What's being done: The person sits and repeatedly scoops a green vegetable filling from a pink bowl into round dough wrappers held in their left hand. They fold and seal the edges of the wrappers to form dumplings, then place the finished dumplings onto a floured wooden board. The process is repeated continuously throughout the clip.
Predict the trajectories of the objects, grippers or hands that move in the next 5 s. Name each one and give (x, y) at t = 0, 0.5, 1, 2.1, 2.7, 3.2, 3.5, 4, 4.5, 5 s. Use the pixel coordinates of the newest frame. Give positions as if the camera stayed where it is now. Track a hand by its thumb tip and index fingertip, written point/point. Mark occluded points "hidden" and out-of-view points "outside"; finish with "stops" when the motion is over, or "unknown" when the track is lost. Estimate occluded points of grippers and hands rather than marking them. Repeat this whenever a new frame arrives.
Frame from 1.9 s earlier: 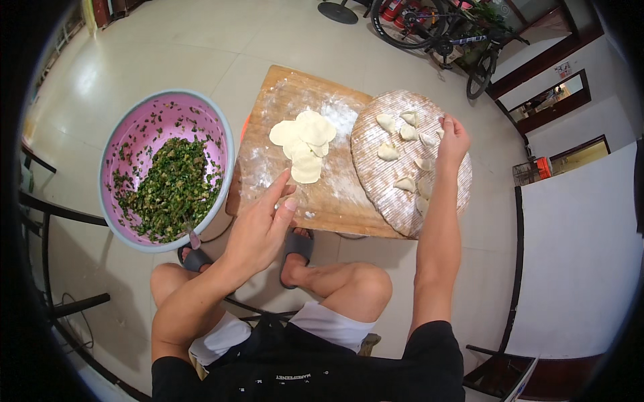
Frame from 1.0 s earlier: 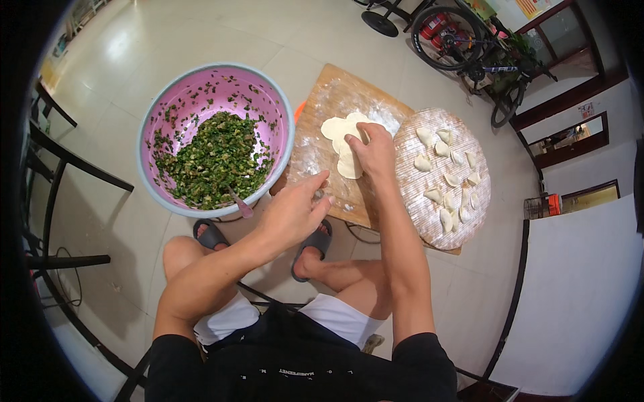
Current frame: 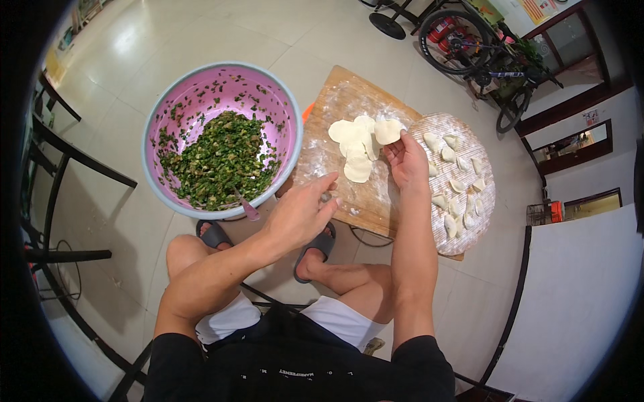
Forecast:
metal spoon: (245, 204) (245, 204) hidden hidden (258, 134) (265, 156) (261, 169) (253, 173) (226, 165) (248, 130)
round dough wrapper / dumpling: (388, 131) (349, 180) (286, 166) (170, 126) (148, 123) (154, 126) (155, 125) (156, 125) (152, 119) (158, 120)
left hand: (335, 201)/(332, 174) (351, 173)/(354, 160) (293, 143)/(316, 141) (168, 101)/(200, 94) (152, 115)/(166, 97) (159, 117)/(173, 100) (159, 117)/(174, 100) (161, 116)/(174, 99) (156, 112)/(167, 96) (155, 114)/(170, 99)
right hand: (404, 132)/(396, 129) (373, 156)/(361, 162) (316, 147)/(314, 144) (256, 249)/(238, 200) (285, 129)/(284, 129) (281, 152)/(279, 151) (278, 163)/(278, 163) (261, 160)/(258, 169) (232, 147)/(232, 160) (279, 99)/(270, 107)

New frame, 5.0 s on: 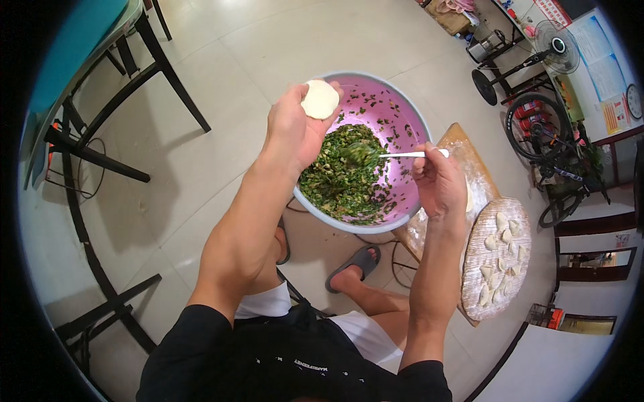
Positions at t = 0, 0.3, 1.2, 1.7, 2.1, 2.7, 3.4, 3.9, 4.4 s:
metal spoon: (392, 155) (423, 143) (421, 160) (424, 156) (419, 157) (406, 170) (411, 183) (432, 162) (429, 152)
round dough wrapper / dumpling: (319, 99) (356, 134) (374, 147) (369, 142) (363, 136) (344, 118) (344, 120) (358, 135) (367, 146)
left hand: (304, 87)/(323, 82) (345, 116)/(366, 115) (362, 122)/(392, 131) (356, 118)/(384, 122) (350, 114)/(377, 118) (327, 99)/(353, 100) (326, 100)/(353, 101) (342, 113)/(367, 116) (352, 121)/(379, 124)
right hand: (431, 144)/(421, 146) (460, 143)/(448, 142) (455, 174)/(448, 165) (473, 161)/(461, 160) (468, 163)/(455, 162) (412, 170)/(416, 168) (440, 166)/(431, 171) (474, 159)/(465, 158) (471, 152)/(458, 150)

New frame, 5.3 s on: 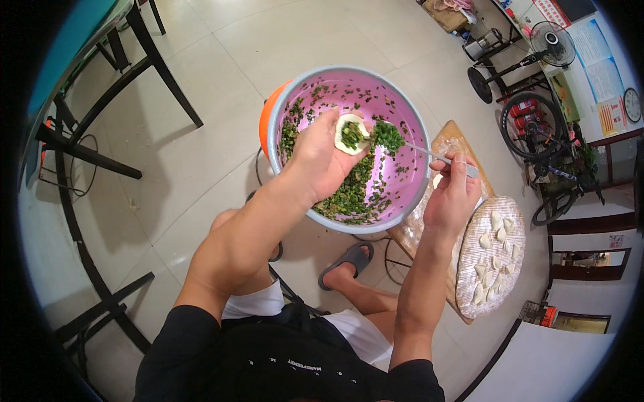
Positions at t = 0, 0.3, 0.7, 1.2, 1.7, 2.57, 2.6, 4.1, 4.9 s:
metal spoon: (423, 151) (421, 150) (416, 150) (417, 149) (407, 152) (412, 156) (410, 155) (391, 171) (437, 174)
round dough wrapper / dumpling: (351, 134) (358, 140) (357, 139) (357, 137) (360, 141) (365, 145) (365, 146) (363, 140) (370, 148)
left hand: (333, 110)/(359, 113) (341, 115)/(371, 119) (340, 113)/(371, 117) (340, 114)/(370, 116) (347, 116)/(375, 120) (347, 114)/(383, 124) (348, 114)/(384, 125) (340, 110)/(375, 116) (350, 108)/(392, 128)
right hand: (461, 156)/(449, 153) (460, 154)/(450, 150) (455, 156)/(446, 153) (458, 158)/(447, 154) (448, 151)/(437, 150) (453, 154)/(445, 152) (449, 153)/(442, 152) (407, 184)/(408, 182) (469, 201)/(468, 190)

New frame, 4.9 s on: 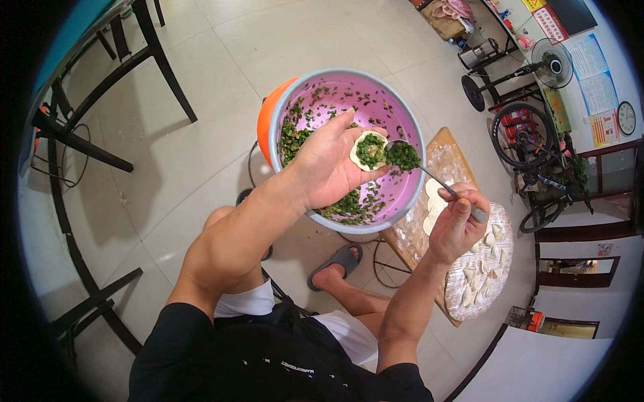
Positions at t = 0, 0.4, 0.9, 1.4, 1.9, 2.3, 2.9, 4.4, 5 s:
metal spoon: (433, 178) (428, 177) (414, 171) (385, 191) (378, 223) stops
round dough wrapper / dumpling: (369, 151) (370, 154) (372, 157) (362, 138) (378, 164) (393, 182) (415, 202) (415, 209) (419, 218)
left hand: (352, 111)/(391, 132) (350, 112)/(390, 136) (351, 113)/(391, 139) (344, 107)/(377, 118) (374, 140)/(396, 145) (394, 164)/(412, 164) (409, 195)/(422, 187) (410, 209)/(412, 189) (420, 216)/(426, 189)
right hand: (463, 204)/(461, 195) (457, 206)/(455, 197) (442, 185)/(443, 181) (393, 202)/(397, 199) (378, 227)/(397, 207) (384, 218)/(385, 207) (414, 201)/(421, 199) (412, 215)/(421, 192) (416, 222)/(422, 198)

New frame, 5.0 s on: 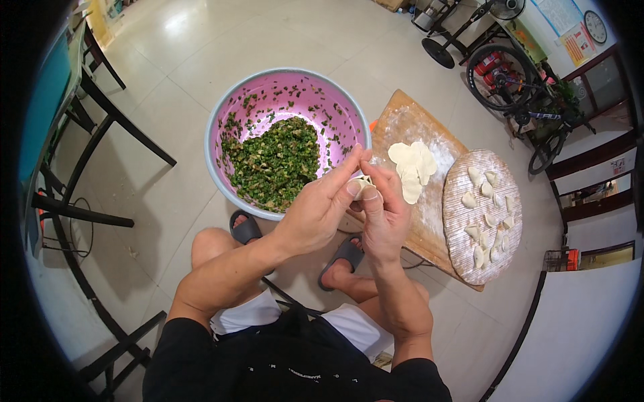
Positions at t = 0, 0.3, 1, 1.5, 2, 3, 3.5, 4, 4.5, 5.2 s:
round dough wrapper / dumpling: (363, 186) (354, 191) (351, 194) (356, 189) (370, 187) (427, 215) (502, 196) (510, 182) (500, 184) (500, 184)
round dough wrapper: hidden hidden hidden hidden hidden (429, 174) (429, 174) (429, 174) (427, 175) (445, 168)
left hand: (356, 183)/(364, 154) (349, 183)/(357, 163) (359, 200)/(362, 155) (354, 172)/(364, 164) (374, 190)/(381, 162) (415, 231)/(437, 193) (402, 234)/(424, 196) (400, 240)/(421, 207) (398, 246)/(411, 217) (396, 244)/(409, 216)
right hand: (360, 191)/(363, 165) (358, 189)/(360, 174) (360, 190)/(362, 168) (366, 185)/(365, 168) (388, 196)/(395, 163) (428, 209)/(412, 194) (498, 196)/(500, 192) (511, 181)/(517, 179) (426, 177)/(430, 175) (455, 172)/(447, 166)

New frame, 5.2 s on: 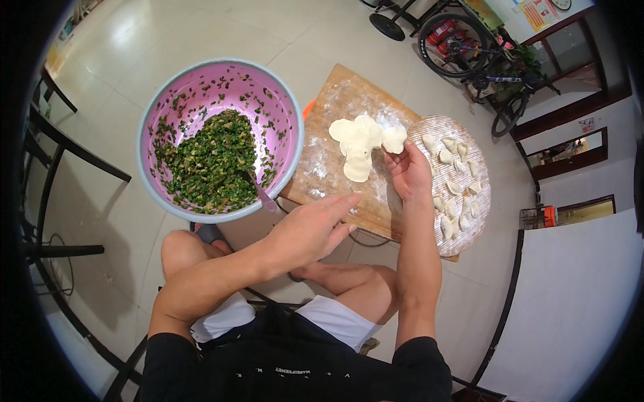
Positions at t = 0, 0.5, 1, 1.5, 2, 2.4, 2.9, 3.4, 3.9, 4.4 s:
metal spoon: (262, 193) (262, 193) (262, 193) (264, 144) (262, 161) (268, 136) (277, 145) (267, 175) (275, 173) (259, 179)
round dough wrapper: (394, 139) (331, 135) (183, 111) (175, 113) (176, 114) (176, 112) (176, 111) (177, 106) (177, 101) (178, 96)
left hand: (347, 228)/(357, 195) (297, 137)/(325, 132) (176, 108)/(197, 88) (171, 108)/(188, 90) stops
right hand: (407, 141)/(398, 136) (346, 149)/(342, 139) (276, 240)/(261, 189) (277, 154)/(282, 142) (283, 165)/(283, 156) (287, 140)/(287, 135) (295, 145)/(296, 141) (282, 169)/(283, 169) (294, 154)/(291, 166) (266, 166)/(263, 176)

